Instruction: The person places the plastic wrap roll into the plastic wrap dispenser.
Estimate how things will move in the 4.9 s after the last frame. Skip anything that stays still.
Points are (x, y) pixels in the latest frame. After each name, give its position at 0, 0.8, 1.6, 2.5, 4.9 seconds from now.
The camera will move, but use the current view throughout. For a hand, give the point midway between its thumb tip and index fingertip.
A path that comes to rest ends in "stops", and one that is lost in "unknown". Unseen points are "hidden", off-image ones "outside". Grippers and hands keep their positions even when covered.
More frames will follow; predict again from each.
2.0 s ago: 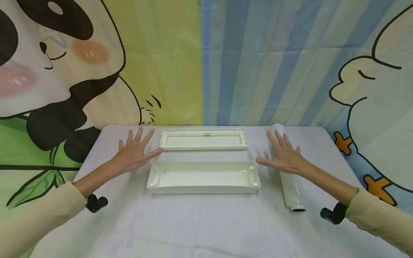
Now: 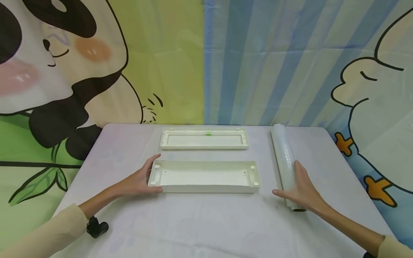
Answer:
right hand: (284, 175) (289, 186) (290, 186) (292, 186) unknown

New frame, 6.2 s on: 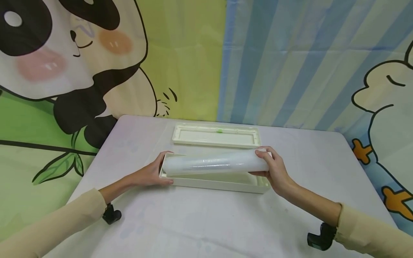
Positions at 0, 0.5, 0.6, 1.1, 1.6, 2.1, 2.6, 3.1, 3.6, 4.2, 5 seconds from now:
plastic wrap roll: (216, 163) (217, 165) (217, 165) (214, 167) (214, 169) stops
right hand: (254, 152) (251, 158) (250, 158) (245, 165) (244, 171) (243, 174) (242, 176) (257, 164) (256, 135) (250, 136) (254, 137)

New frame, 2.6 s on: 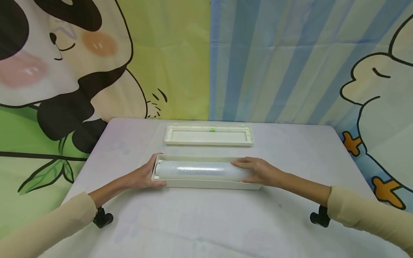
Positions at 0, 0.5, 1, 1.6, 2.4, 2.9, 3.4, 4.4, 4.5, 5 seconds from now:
left hand: (163, 171) (163, 171) (163, 170) (163, 171) (163, 171) (161, 168) (162, 137) (167, 140) (167, 138) (168, 129)
right hand: (235, 174) (249, 161) (248, 132) (242, 133) (246, 134) (252, 139) (253, 140) (257, 131) (258, 132) (260, 131)

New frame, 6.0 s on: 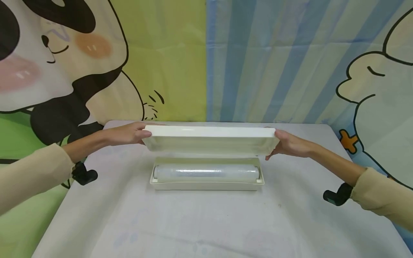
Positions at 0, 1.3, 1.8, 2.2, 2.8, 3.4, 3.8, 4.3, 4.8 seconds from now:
white dispenser lid with green label: (210, 140) (207, 173) (207, 171) stops
left hand: (160, 132) (162, 182) (161, 171) stops
right hand: (261, 135) (249, 185) (250, 173) stops

